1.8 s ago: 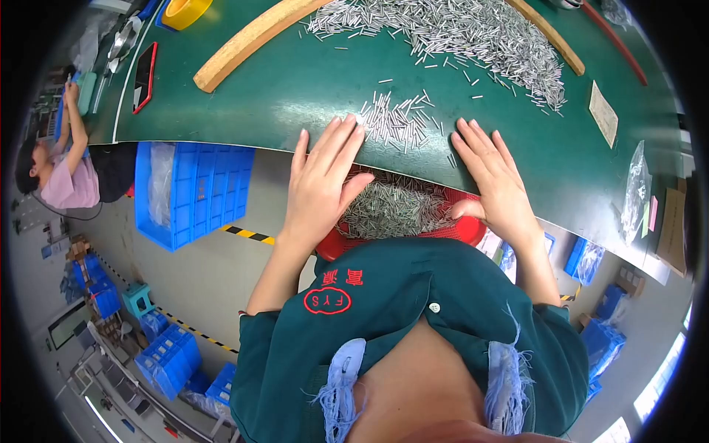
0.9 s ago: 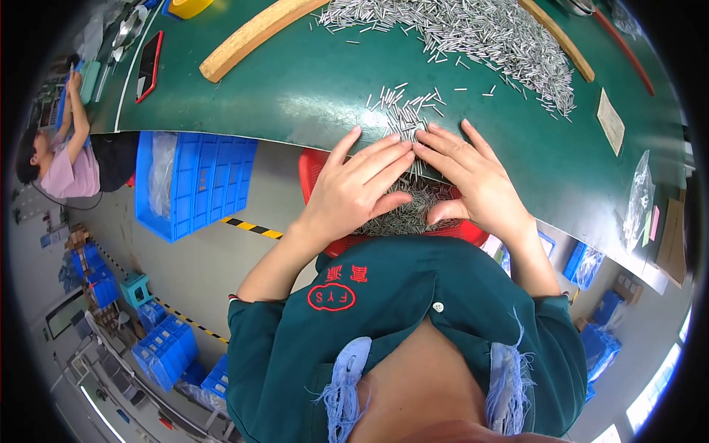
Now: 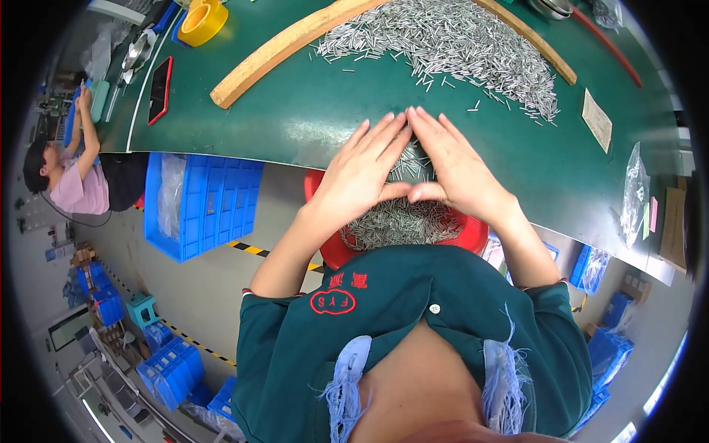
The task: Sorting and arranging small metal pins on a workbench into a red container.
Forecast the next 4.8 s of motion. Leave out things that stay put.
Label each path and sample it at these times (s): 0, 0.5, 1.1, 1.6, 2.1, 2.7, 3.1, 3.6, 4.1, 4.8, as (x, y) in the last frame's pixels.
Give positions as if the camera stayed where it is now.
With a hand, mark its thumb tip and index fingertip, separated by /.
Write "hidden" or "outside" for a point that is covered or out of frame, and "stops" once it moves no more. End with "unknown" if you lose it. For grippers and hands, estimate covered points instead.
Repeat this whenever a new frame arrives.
bunch of small metal pins: hidden hidden (427, 68) (405, 120) (406, 122) (403, 124) (404, 123) stops
left hand: (412, 188)/(405, 124) (364, 143)/(351, 90) (429, 99)/(423, 48) (420, 166)/(399, 108) (375, 192)/(366, 147) (404, 216)/(410, 174) (404, 200)/(401, 152) (404, 216)/(405, 162) (404, 208)/(407, 148) (416, 213)/(417, 151)
right hand: (404, 205)/(411, 111) (463, 212)/(458, 127) (422, 120)/(438, 58) (395, 201)/(410, 113) (446, 229)/(465, 148) (435, 248)/(424, 171) (428, 234)/(418, 154) (431, 241)/(413, 169) (432, 226)/(422, 151) (439, 222)/(432, 137)

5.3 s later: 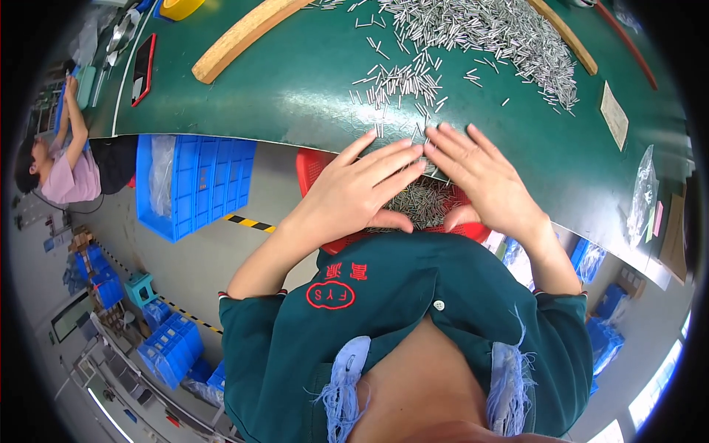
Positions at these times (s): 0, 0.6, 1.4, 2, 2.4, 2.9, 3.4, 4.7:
bunch of small metal pins: (405, 89) (407, 98) (420, 116) (417, 130) (417, 130) (419, 130) (424, 135) (421, 111)
left hand: (405, 235)/(421, 164) (401, 185)/(394, 102) (417, 184)/(421, 101) (352, 166)/(328, 110) (352, 156)/(326, 114) (405, 209)/(411, 163) (411, 205)/(426, 129) (416, 206)/(417, 110)
right hand: (443, 225)/(430, 139) (435, 200)/(421, 105) (449, 187)/(434, 90) (475, 227)/(479, 132) (467, 202)/(477, 135) (452, 227)/(440, 171) (459, 227)/(439, 123) (436, 218)/(426, 107)

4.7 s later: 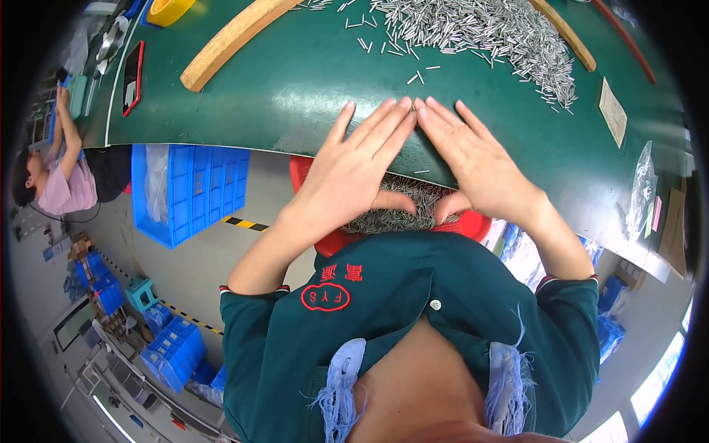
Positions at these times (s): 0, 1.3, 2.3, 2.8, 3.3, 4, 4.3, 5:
bunch of small metal pins: (414, 113) (412, 145) hidden hidden hidden hidden hidden hidden
bunch of small metal pins: hidden hidden (447, 37) (393, 85) (434, 92) (423, 102) (413, 114) (413, 118)
left hand: (412, 210)/(410, 112) (401, 198)/(401, 124) (446, 62)/(446, 2) (397, 116)/(370, 51) (425, 189)/(424, 93) (416, 95)/(421, 32) (375, 215)/(367, 141) (413, 205)/(413, 149)
right hand: (432, 222)/(420, 109) (434, 209)/(420, 116) (442, 77)/(465, 9) (393, 132)/(391, 50) (440, 199)/(454, 116) (459, 113)/(462, 45) (474, 198)/(500, 119) (442, 236)/(442, 143)

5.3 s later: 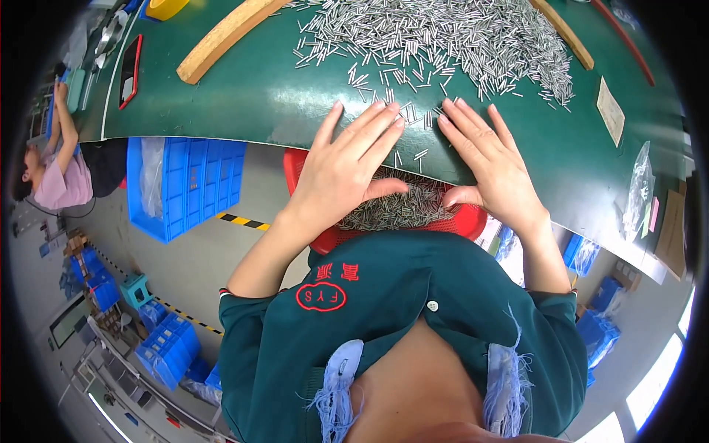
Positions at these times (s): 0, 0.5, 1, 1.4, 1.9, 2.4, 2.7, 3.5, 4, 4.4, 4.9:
bunch of small metal pins: (414, 115) (417, 138) (409, 134) (408, 135) (417, 131) (416, 149) (420, 149) (434, 163) hidden hidden hidden
left hand: (406, 192)/(403, 127) (399, 210)/(411, 136) (401, 183)/(403, 97) (400, 183)/(405, 97) (415, 154)/(424, 81) (395, 199)/(409, 117) (392, 201)/(392, 109) (411, 148)/(425, 104) (305, 126)/(297, 85) (230, 77)/(208, 65) (427, 151)/(418, 67)
right hand: (441, 208)/(440, 123) (437, 224)/(426, 130) (432, 193)/(422, 96) (444, 213)/(427, 120) (449, 192)/(455, 97) (444, 211)/(440, 121) (452, 208)/(466, 114) (436, 210)/(445, 108) (445, 197)/(449, 101) (458, 206)/(472, 112) (423, 162)/(435, 64)

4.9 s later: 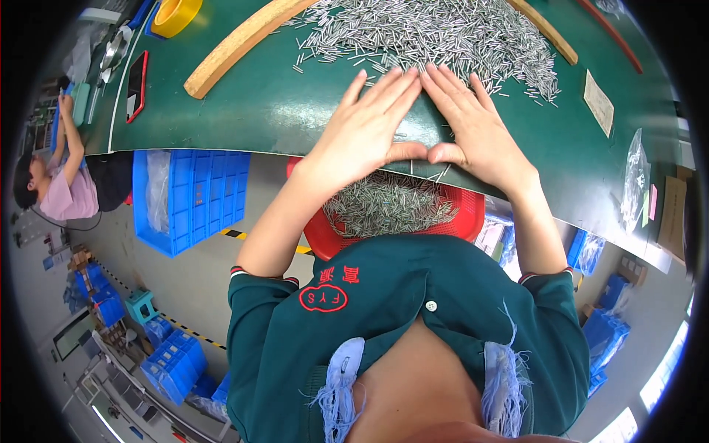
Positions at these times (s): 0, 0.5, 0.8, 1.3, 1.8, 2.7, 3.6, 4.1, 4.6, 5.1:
bunch of small metal pins: (420, 73) (406, 119) (411, 123) (413, 123) (419, 127) (424, 141) (428, 140) (429, 141) (424, 154) (423, 155)
left hand: (423, 156)/(411, 77) (386, 197)/(360, 113) (391, 221)/(381, 139) (390, 207)/(391, 135) unknown
right hand: (420, 166)/(426, 74) (438, 223)/(449, 119) (439, 239)/(438, 150) (442, 223)/(439, 143) (441, 217)/(435, 135) (464, 215)/(483, 113) (451, 221)/(440, 175) (452, 226)/(446, 147) (446, 222)/(431, 122) (430, 217)/(417, 116)

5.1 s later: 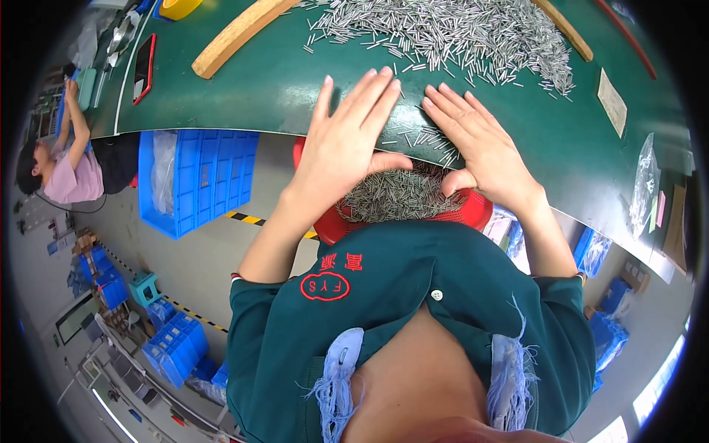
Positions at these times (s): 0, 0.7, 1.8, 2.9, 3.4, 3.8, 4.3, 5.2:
bunch of small metal pins: hidden hidden hidden (415, 107) (420, 111) (422, 113) (425, 112) (423, 127)
left hand: (409, 178)/(401, 97) (405, 141)/(389, 83) (228, 71)/(217, 71) (408, 187)/(406, 111) (405, 203)/(414, 146) (407, 192)/(414, 136) (416, 200)/(426, 146) (409, 172)/(410, 96)
right hand: (438, 204)/(427, 101) (428, 204)/(426, 100) (463, 237)/(400, 130) (424, 210)/(428, 99) (447, 229)/(441, 140) (447, 217)/(436, 141) (452, 220)/(440, 147) (449, 196)/(444, 109)

